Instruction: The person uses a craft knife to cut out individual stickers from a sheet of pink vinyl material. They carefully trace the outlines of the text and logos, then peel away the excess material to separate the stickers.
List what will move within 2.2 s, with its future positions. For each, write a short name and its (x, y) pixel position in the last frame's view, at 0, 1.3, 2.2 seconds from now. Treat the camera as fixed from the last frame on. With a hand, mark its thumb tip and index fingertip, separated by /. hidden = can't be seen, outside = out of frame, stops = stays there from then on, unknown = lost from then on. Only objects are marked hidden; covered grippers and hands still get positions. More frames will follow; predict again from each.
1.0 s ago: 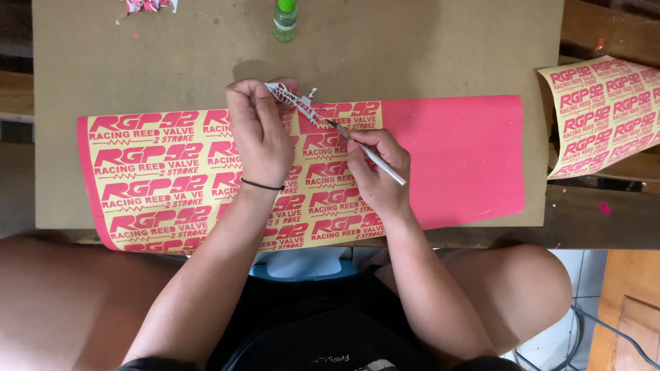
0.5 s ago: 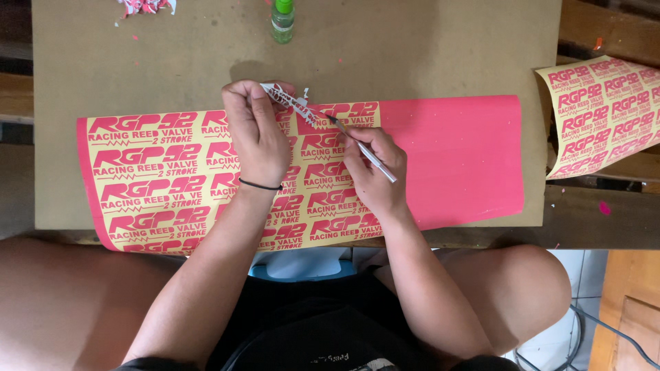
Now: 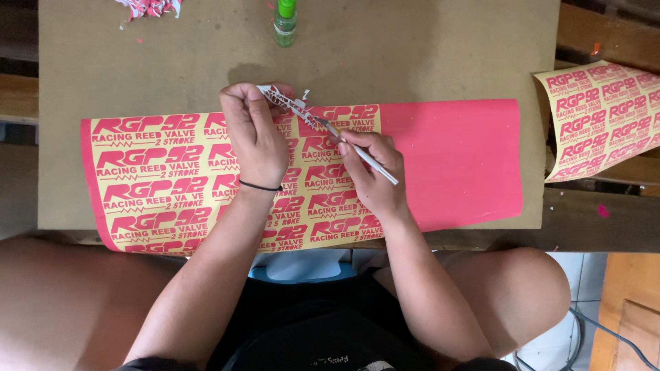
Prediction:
strip of excess vinyl: (289, 104) (272, 100) (271, 102)
left hand: (249, 92)/(262, 93) (226, 92)/(238, 90) (225, 89)/(237, 88)

